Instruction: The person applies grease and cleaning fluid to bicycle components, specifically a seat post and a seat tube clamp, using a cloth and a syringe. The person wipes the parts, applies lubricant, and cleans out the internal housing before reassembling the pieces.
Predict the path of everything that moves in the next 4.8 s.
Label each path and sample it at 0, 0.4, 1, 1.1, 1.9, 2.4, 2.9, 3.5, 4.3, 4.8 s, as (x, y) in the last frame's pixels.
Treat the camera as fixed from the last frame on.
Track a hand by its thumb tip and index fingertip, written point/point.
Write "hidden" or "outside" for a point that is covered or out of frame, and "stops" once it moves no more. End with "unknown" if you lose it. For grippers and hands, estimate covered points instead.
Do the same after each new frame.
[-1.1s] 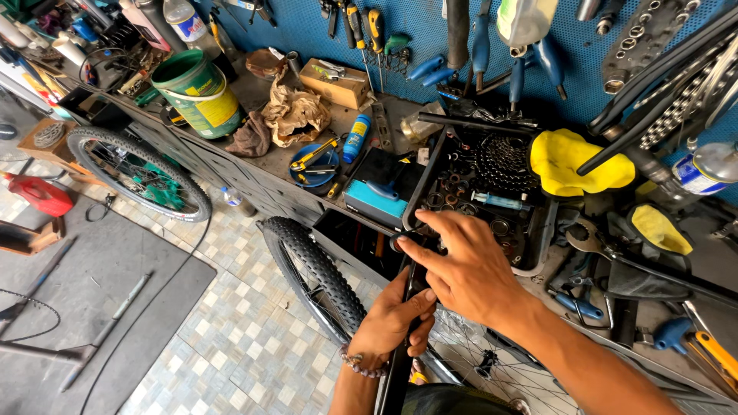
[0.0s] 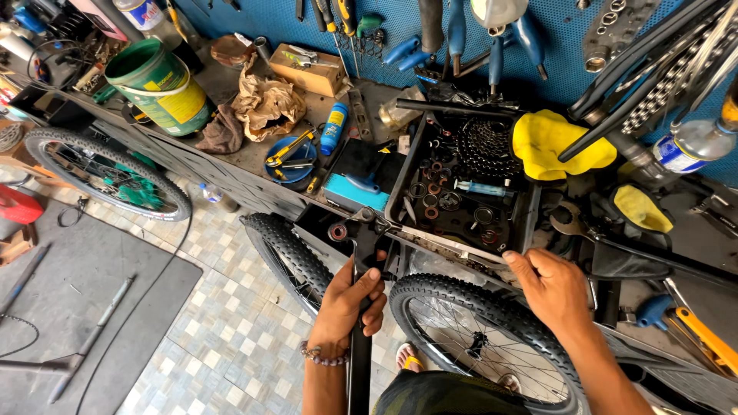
long black bicycle frame stay with pivot ends: (361, 337) (348, 336) (337, 267) (350, 258) (385, 211) (380, 186) (374, 187) (351, 204) (336, 262) hidden
left hand: (374, 270)/(383, 257) (362, 265)/(368, 250) (310, 164)/(312, 153) (303, 150)/(307, 143) (397, 211)/(376, 196) (381, 214)/(368, 194) (370, 215)/(358, 195) (344, 243)/(323, 213) outside outside
right hand: (509, 256)/(530, 277) (485, 262)/(484, 255) (417, 296)/(412, 262) (409, 306)/(405, 261) (374, 263)/(376, 263) (402, 287)/(401, 284) (500, 347)/(513, 305) (476, 332)/(484, 294) (449, 316)/(449, 284) outside

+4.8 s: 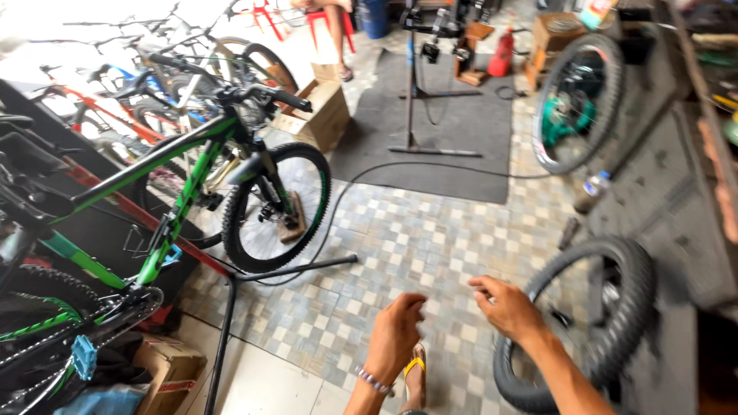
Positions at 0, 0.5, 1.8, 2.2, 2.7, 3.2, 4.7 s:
left hand: (416, 309)/(421, 303) (396, 212)/(398, 229) (315, 31)/(323, 35) (302, 34)/(310, 40) (290, 67)/(288, 62) (271, 36)/(271, 40) (266, 47)/(266, 52)
right hand: (477, 298)/(473, 288) (421, 179)/(434, 195) (333, 37)/(333, 32) (318, 25)/(317, 27) (288, 18)/(286, 18) (275, 23)/(278, 27) (281, 12)/(282, 7)

